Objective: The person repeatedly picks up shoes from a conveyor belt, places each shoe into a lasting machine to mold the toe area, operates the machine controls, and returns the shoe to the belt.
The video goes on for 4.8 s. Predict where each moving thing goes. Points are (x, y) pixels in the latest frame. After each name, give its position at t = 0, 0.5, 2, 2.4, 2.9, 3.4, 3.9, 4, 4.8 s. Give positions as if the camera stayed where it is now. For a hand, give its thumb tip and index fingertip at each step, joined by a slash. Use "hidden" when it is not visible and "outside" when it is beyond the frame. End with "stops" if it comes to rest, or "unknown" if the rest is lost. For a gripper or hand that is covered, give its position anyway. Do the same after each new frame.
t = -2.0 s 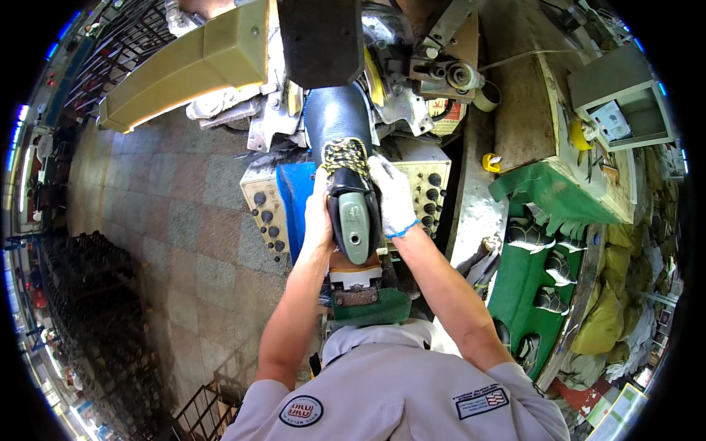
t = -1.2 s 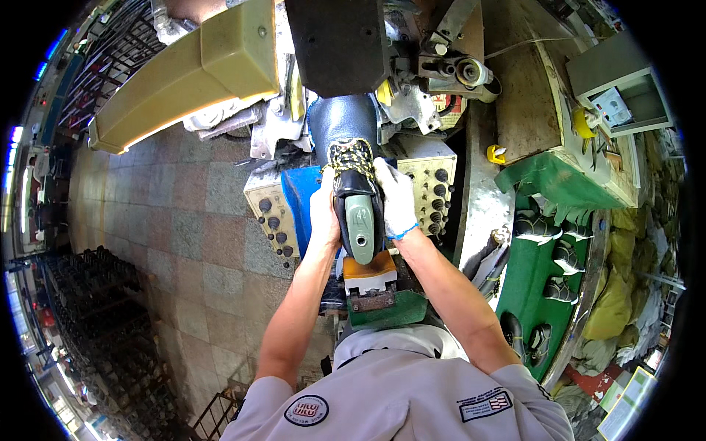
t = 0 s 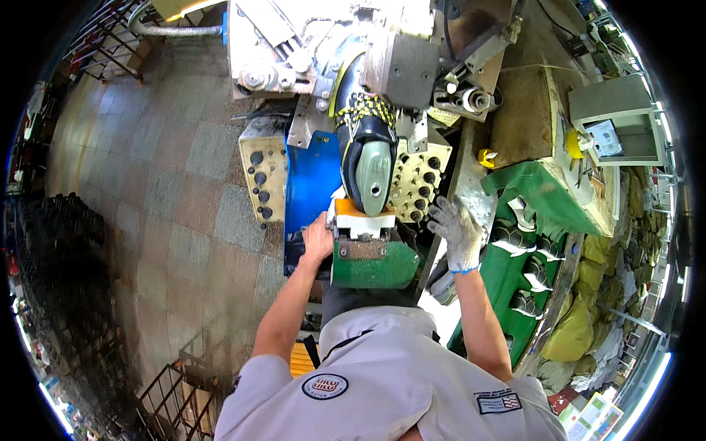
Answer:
black shoe with yellow laces on green last: hidden (277, 239) (487, 305) stops
black shoe with yellow laces on green last: (526, 305) (526, 305) (529, 307) (539, 308) (506, 234) (424, 204) (399, 201) (400, 199) (390, 170)
left hand: (333, 228)/(327, 219) (290, 288)/(273, 270) (429, 264)/(424, 259) (450, 266)/(447, 261) (491, 187)/(492, 174) (373, 142)/(379, 150) (332, 106)/(344, 126) (297, 109)/(309, 118) (359, 92)/(360, 95)
right hand: (464, 211)/(454, 198) (454, 234)/(440, 204) (518, 301)/(509, 311) (527, 314)/(525, 307) (512, 247)/(493, 229) (445, 204)/(424, 194) (427, 205)/(404, 197) (432, 197)/(411, 183) (424, 163)/(402, 153)

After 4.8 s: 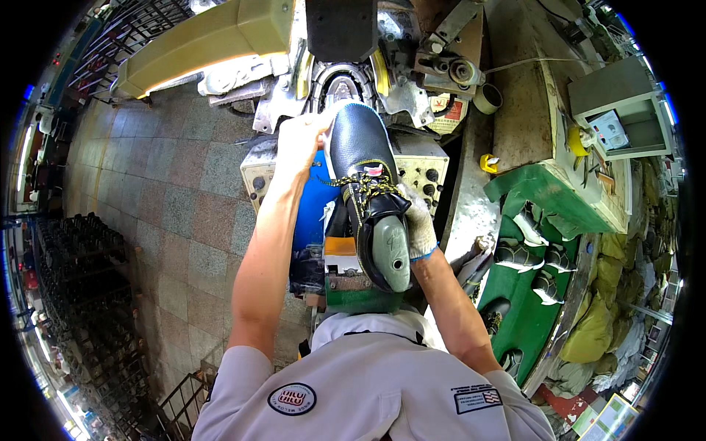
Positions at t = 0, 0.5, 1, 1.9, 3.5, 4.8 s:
black shoe with yellow laces on green last: hidden hidden hidden hidden (343, 216) (474, 305)
black shoe with yellow laces on green last: (368, 193) (357, 182) (339, 153) (345, 151) (372, 148) hidden
left hand: (332, 117)/(336, 119) (305, 112)/(309, 108) (307, 147)/(331, 144) (314, 149)/(340, 147) (347, 242)/(327, 224) (501, 299)/(495, 285)
right hand: (399, 185)/(380, 175) (389, 174)/(373, 160) (364, 149)/(359, 137) (371, 145)/(362, 142) (451, 212)/(443, 203) (522, 304)/(514, 293)

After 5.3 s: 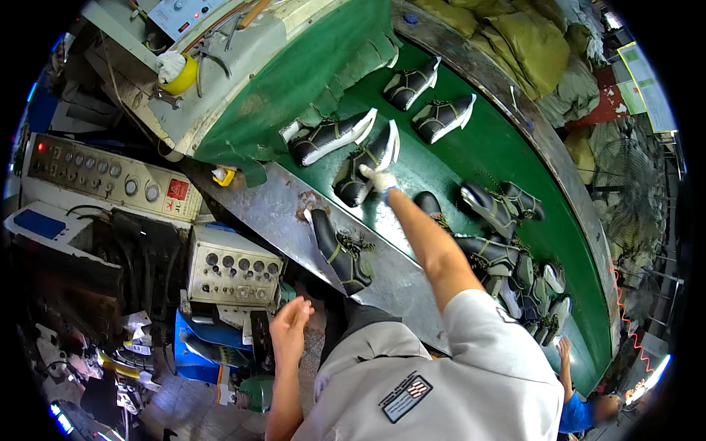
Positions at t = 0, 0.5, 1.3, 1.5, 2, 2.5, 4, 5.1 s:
black shoe with yellow laces on green last: (366, 165) (268, 255) (159, 384) (160, 378) stops
left hand: (303, 310)/(301, 302) (216, 320)/(217, 308) (166, 388)/(159, 382) (168, 379)/(169, 367) (169, 378)/(172, 361) (169, 378)/(176, 360) (175, 369)/(179, 351) (175, 369)/(175, 354)
right hand: (357, 171)/(369, 170) (302, 241)/(278, 245) (163, 363)/(162, 351) (161, 356)/(160, 344) (162, 356)/(162, 348) (165, 352)/(166, 343) (169, 344)/(174, 341) (168, 347)/(175, 345)

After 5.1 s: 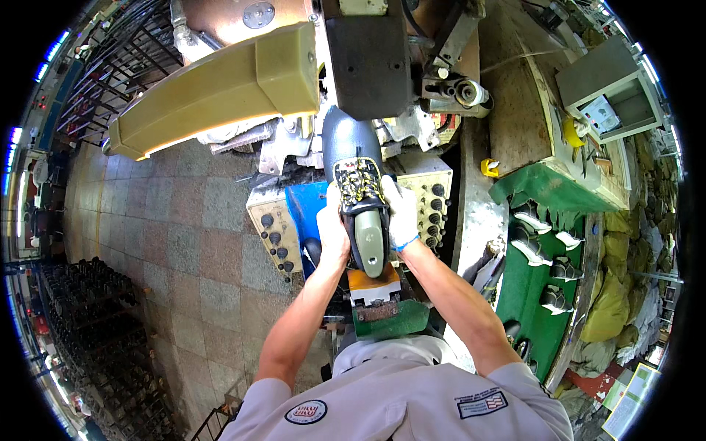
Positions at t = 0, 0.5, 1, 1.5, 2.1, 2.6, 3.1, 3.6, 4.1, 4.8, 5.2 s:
black shoe with yellow laces on green last: (313, 251) (313, 251) (321, 262) (342, 349) (522, 318) (511, 333) stops
black shoe with yellow laces on green last: (357, 187) (360, 196) (360, 196) (360, 196) (352, 211) (320, 208) (341, 234) (362, 260) hidden hidden hidden
black shoe with yellow laces on green last: (529, 246) (529, 246) (529, 246) (529, 246) (529, 246) (522, 248) (513, 253) (400, 232) (354, 197) stops
left hand: (331, 190)/(352, 184) (319, 257)/(307, 249) (340, 255)/(316, 254) (318, 332)/(312, 288) (356, 214)/(332, 203) (311, 237)/(301, 221) (440, 222)/(430, 209) (359, 204)/(354, 193) (324, 196)/(323, 187) (324, 192)/(353, 192) (327, 198)/(353, 191)
right hand: (382, 180)/(371, 183) (454, 216)/(432, 205) (467, 247)/(458, 236) (457, 287)/(412, 248) (534, 306)/(529, 313) (526, 240)/(523, 245) (527, 259)/(512, 244) (425, 221)/(407, 212) (377, 184)/(367, 175) (377, 179)/(368, 174) (379, 183)/(370, 180)

